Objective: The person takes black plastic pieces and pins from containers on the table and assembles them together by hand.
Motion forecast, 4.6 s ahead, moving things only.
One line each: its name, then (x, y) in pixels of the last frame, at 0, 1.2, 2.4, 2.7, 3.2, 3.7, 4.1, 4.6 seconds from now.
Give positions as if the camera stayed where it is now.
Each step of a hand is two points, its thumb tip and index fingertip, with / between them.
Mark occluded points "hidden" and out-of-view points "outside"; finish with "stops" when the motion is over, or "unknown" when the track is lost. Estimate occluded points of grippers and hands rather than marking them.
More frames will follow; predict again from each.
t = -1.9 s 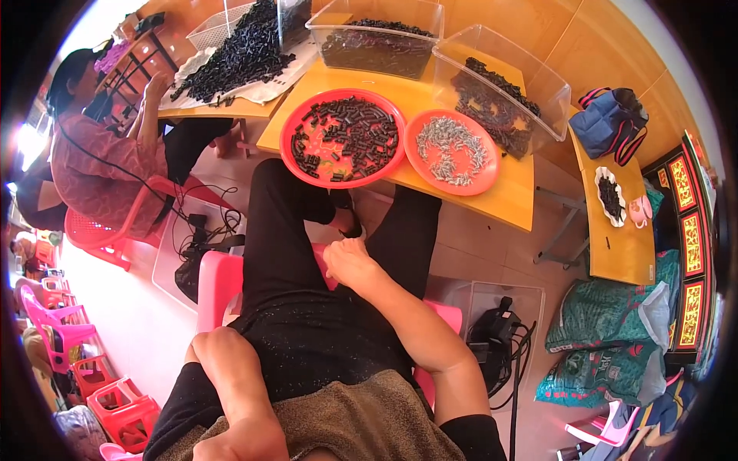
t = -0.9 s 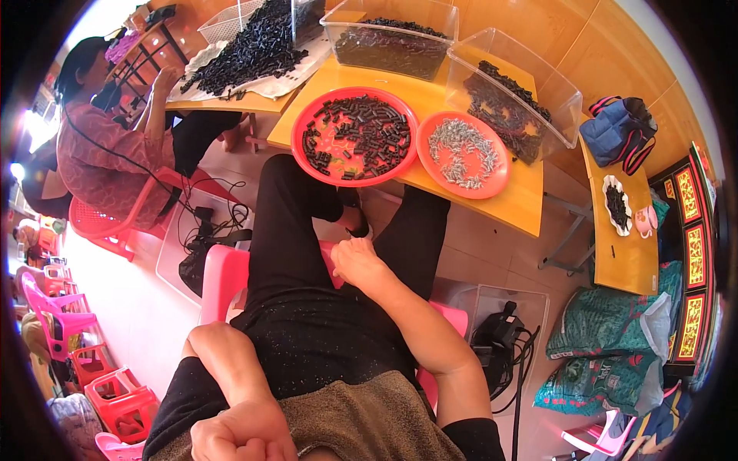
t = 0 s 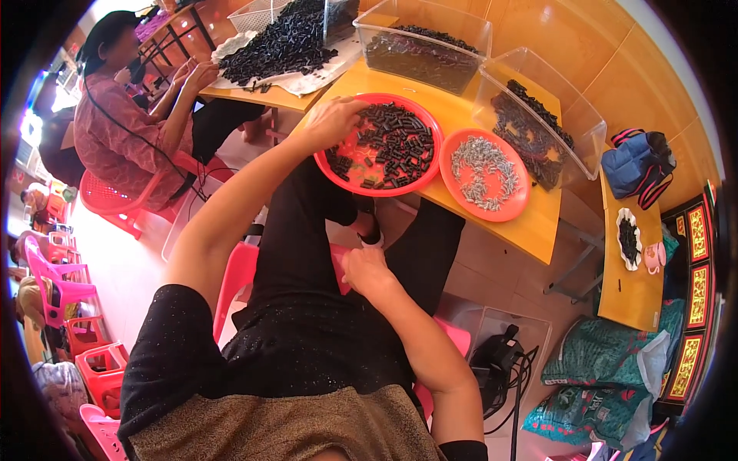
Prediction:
left hand: (359, 124)/(367, 115) (381, 119)/(382, 115) (375, 129)/(369, 125) (370, 132)/(372, 130) (421, 150)/(419, 145) (427, 159)/(426, 156) (427, 160)/(422, 155) (383, 160)/(379, 165)
right hand: (345, 290)/(357, 277) (351, 274)/(353, 276) (357, 272)/(357, 274) (348, 283)/(360, 269) (346, 285)/(359, 271) (351, 276)/(357, 270) (348, 285)/(360, 270) (368, 225)/(379, 228)

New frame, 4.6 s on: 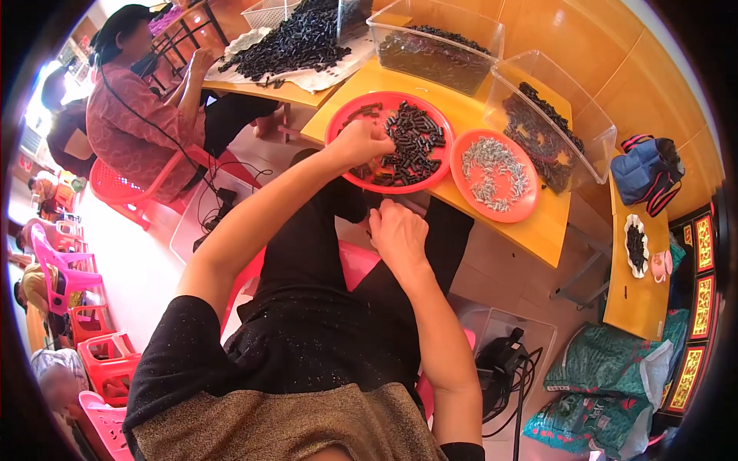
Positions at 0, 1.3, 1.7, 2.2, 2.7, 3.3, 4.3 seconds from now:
small black plastic piece: hidden hidden hidden (360, 190) (351, 199) (353, 203) (351, 206)
left hand: (393, 158)/(389, 163) (373, 197)/(374, 200) (378, 197)/(376, 202) (356, 186)/(369, 194) (351, 190)/(359, 191) (351, 200)/(360, 201) (340, 210)/(355, 209)
right hand: (376, 222)/(387, 225) (383, 205)/(384, 187) (386, 203)/(385, 190) (380, 202)/(376, 194) (362, 216)/(360, 208) (357, 220)/(358, 213) (391, 193)/(396, 192)

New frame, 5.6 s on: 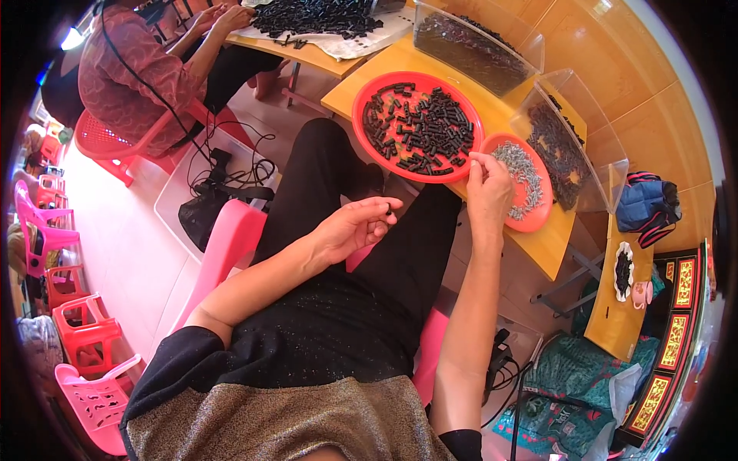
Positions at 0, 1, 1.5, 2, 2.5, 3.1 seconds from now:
right hand: (479, 171)/(477, 166) (481, 175)/(481, 172) (438, 177)/(444, 178) (452, 173)/(460, 178) (458, 154)/(456, 151) (467, 163)/(464, 156)

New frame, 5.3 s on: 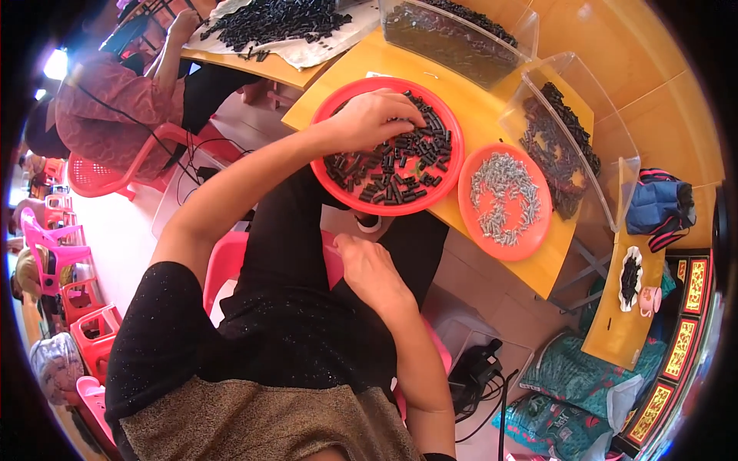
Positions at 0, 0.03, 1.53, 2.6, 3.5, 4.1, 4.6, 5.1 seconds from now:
handful of black plastic pieces: hidden hidden hidden hidden hidden hidden (464, 26) (447, 27)
left hand: (409, 141)/(415, 135) (411, 138)/(418, 133) (476, 60)/(463, 54) (459, 87)/(442, 92) (489, 13)/(469, 15) (471, 65)/(466, 67) (480, 39)/(463, 40) (476, 10)/(454, 21)
right hand: (351, 259)/(350, 257) (352, 259)/(351, 257) (361, 260)/(361, 260) stops

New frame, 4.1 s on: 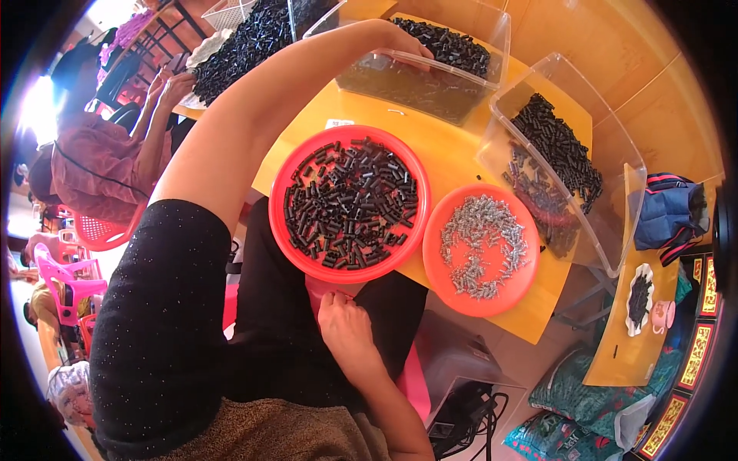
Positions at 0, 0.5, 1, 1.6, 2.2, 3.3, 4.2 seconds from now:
handful of black plastic pieces: hidden (413, 40) (367, 62) hidden hidden hidden hidden
left hand: (431, 84)/(429, 86) (434, 53)/(416, 57) (396, 29)/(373, 51) (355, 197)/(367, 187) (286, 263)/(299, 244) (270, 308)/(280, 306) (284, 301)/(292, 296)
right hand: (335, 316)/(335, 315) (332, 316)/(333, 314) (330, 315)/(330, 313) (327, 313)/(328, 312) (302, 309)/(308, 305) (276, 328)/(268, 321) (369, 232)/(364, 223)

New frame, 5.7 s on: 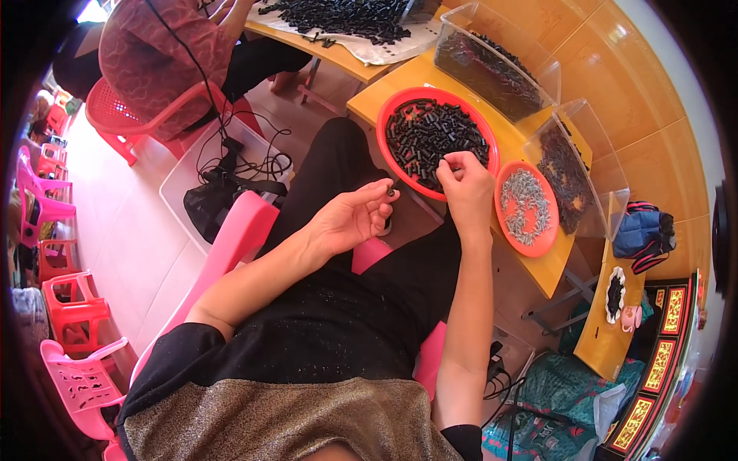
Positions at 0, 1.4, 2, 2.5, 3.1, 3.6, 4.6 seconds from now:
small black plastic piece: (392, 189) (399, 200) (402, 202) (402, 203) (400, 214) (398, 222) (387, 197)
small black plastic piece: (449, 165) (412, 194) (417, 197) (417, 195) hidden hidden hidden
left hand: (383, 195)/(390, 192) (389, 207)/(403, 195) (393, 208)/(410, 194) (395, 203)/(411, 192) (395, 210)/(409, 202) (396, 219)/(405, 215) (382, 199)/(397, 196)
right hand: (447, 173)/(450, 170) (403, 223)/(420, 205) (404, 225)/(424, 208) (404, 225)/(426, 208) (395, 234)/(416, 209) (390, 244)/(408, 220) (386, 230)/(390, 230)

